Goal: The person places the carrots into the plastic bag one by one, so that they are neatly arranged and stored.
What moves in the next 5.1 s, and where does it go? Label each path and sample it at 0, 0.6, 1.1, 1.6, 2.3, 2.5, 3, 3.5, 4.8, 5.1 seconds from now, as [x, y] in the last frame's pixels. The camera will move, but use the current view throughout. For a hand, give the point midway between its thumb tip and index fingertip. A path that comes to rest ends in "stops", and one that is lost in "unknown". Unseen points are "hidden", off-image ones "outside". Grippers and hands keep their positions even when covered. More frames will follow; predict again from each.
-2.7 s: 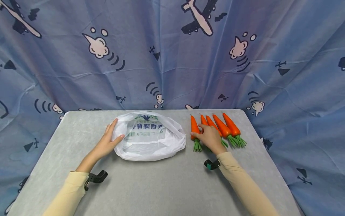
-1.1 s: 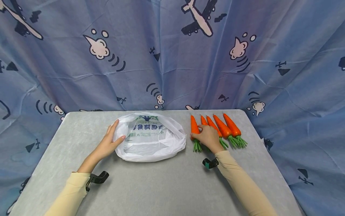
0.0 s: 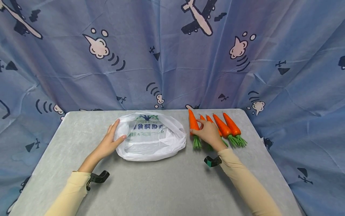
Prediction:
orange carrot with green top: [194, 124] [191, 122] [185, 122] [179, 123] [165, 127] [161, 130] [155, 135] [152, 137] [142, 133] [140, 133]
right hand: [199, 124] [196, 123] [190, 123] [183, 123] [171, 127] [167, 129] [160, 135] [157, 136] [147, 131] [146, 131]

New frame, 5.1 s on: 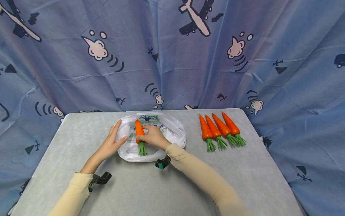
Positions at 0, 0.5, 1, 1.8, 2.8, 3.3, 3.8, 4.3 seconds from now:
orange carrot with green top: [140, 134] [137, 133] [135, 135] stops
right hand: [145, 132] [143, 132] [141, 134] [140, 135] [138, 136] [138, 137] [139, 137] [142, 135]

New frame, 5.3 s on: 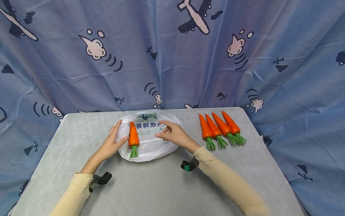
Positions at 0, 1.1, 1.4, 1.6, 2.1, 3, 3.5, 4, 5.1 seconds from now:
right hand: [163, 128] [200, 120] [205, 120] [208, 120] [211, 123] [210, 125] [210, 125] [209, 127] [206, 129]

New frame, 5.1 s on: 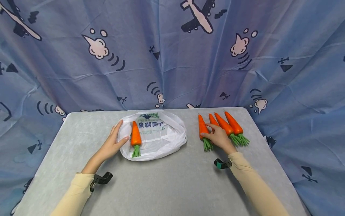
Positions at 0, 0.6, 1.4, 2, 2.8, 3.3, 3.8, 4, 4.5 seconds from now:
orange carrot with green top: [203, 130] [202, 129] [200, 128] [193, 126] [185, 127] [179, 129] [172, 131] [170, 131] [165, 132]
right hand: [209, 129] [207, 129] [204, 127] [198, 126] [189, 127] [183, 129] [177, 131] [175, 131] [170, 132]

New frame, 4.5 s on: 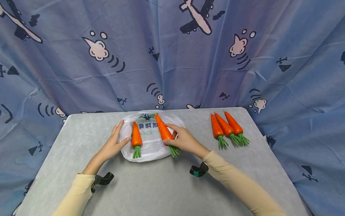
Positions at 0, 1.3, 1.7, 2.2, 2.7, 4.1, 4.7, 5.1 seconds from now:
orange carrot with green top: [165, 133] [155, 134] [153, 134] [151, 134] [150, 133] [147, 132] stops
right hand: [170, 133] [160, 134] [158, 133] [156, 133] [155, 132] [152, 131] stops

